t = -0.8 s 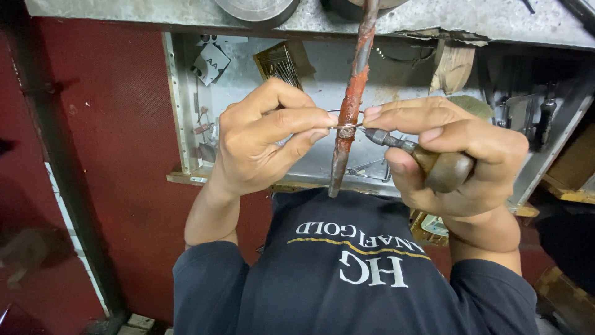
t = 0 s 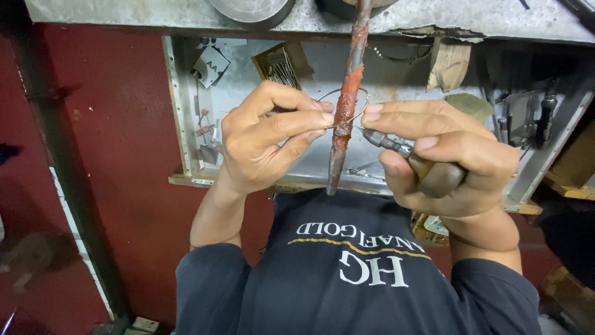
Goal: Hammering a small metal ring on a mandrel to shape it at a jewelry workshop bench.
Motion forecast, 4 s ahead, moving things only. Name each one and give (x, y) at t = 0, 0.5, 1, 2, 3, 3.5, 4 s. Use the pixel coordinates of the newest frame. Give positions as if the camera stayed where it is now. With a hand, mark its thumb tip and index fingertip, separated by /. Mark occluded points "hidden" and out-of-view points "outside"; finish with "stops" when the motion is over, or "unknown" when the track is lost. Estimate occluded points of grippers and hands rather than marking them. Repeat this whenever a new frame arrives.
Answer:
thin metal ring hoop: (341, 108) (339, 108) (337, 103) (346, 195) (374, 173) (341, 185) (342, 129)
pin vise with round wooden handle: (417, 161) (412, 160) (414, 148) hidden hidden hidden (398, 150)
left hand: (319, 127)/(328, 118) (321, 125)/(328, 118) (320, 119)/(328, 114) (329, 174)/(335, 158) (340, 175)/(358, 168) (325, 186)/(322, 181) (330, 124)/(332, 114)
right hand: (388, 151)/(422, 145) (384, 149)/(421, 145) (379, 136)/(414, 123) (386, 183)/(376, 189) (399, 150)/(416, 186) (362, 187)/(359, 181) (356, 130)/(358, 126)

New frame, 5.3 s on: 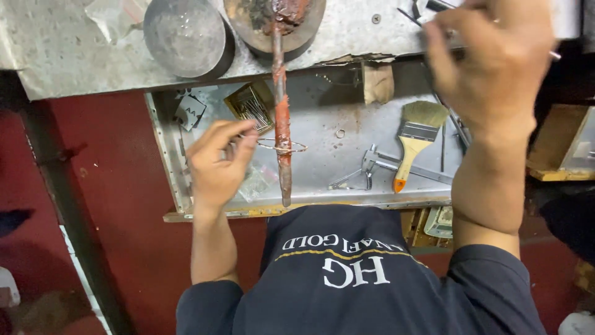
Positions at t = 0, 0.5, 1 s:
left hand: (254, 133)/(253, 122) (379, 136)/(388, 120) (386, 108)/(395, 97)
right hand: (423, 20)/(432, 25) (435, 37)/(446, 44) (404, 100)/(421, 105)

